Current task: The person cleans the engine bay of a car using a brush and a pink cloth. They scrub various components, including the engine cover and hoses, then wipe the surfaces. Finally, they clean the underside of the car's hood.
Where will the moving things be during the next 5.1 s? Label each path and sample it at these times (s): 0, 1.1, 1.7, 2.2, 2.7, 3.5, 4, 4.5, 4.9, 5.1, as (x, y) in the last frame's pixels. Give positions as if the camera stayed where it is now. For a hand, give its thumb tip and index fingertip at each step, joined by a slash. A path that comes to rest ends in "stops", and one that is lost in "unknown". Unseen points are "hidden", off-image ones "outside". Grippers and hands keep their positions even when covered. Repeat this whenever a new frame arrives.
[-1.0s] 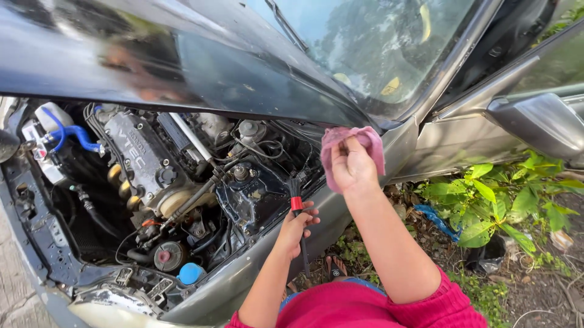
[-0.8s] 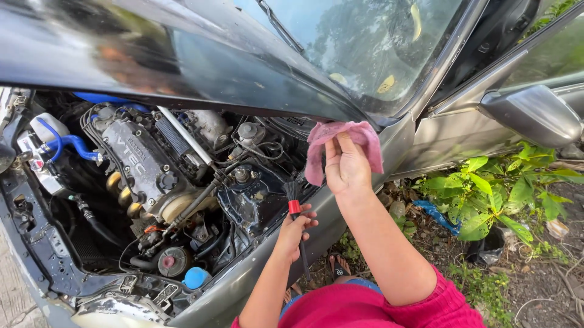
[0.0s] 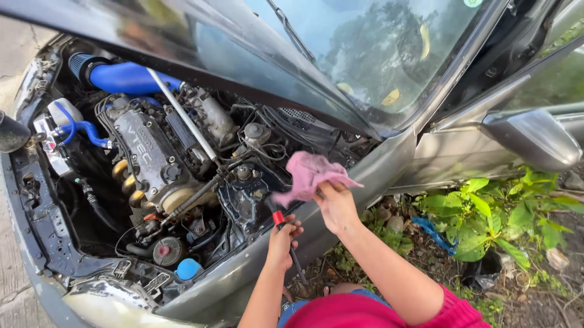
pink cleaning cloth: (313, 176) (363, 136) (377, 133) (373, 123) (307, 64) (379, 133) (283, 50) (339, 74) (346, 86) (294, 46)
black detailing brush with red collar: (286, 237) (273, 237) (279, 231) (298, 217) (301, 215) (299, 229) (306, 216) (295, 226) (295, 225) (298, 216)
left hand: (294, 227)/(295, 217) (281, 227)/(282, 220) (286, 222)/(287, 215) (304, 207)/(305, 201) (308, 207)/(309, 201) (304, 218)/(305, 212) (312, 207)/(313, 202) (300, 219)/(301, 214) (299, 217)/(300, 212) (302, 209)/(303, 203)
right hand: (316, 175)/(320, 175) (366, 130)/(368, 127) (371, 133)/(379, 125) (372, 123)/(367, 132) (315, 80)/(297, 74) (368, 152)/(375, 124) (305, 74)/(282, 61) (335, 74)/(329, 70) (339, 90)/(338, 90) (313, 70)/(287, 56)

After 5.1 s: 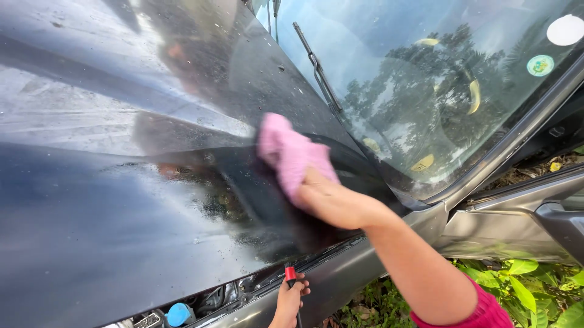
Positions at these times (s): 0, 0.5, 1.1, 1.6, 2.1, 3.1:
pink cleaning cloth: (292, 155) (259, 95) (390, 180) (369, 218) (399, 301) (354, 210)
black detailing brush with red collar: (294, 292) (285, 298) (277, 300) (303, 292) outside (294, 312)
left hand: (299, 284)/(303, 276) (291, 285)/(294, 278) (286, 294)/(288, 286) (313, 285)/(317, 276) (348, 289)/(346, 288) (306, 288)/(314, 282)
right hand: (308, 189)/(285, 160) (258, 103)/(251, 78) (378, 181)/(389, 173) (369, 248)/(348, 199) outside/(328, 276) (356, 225)/(348, 201)

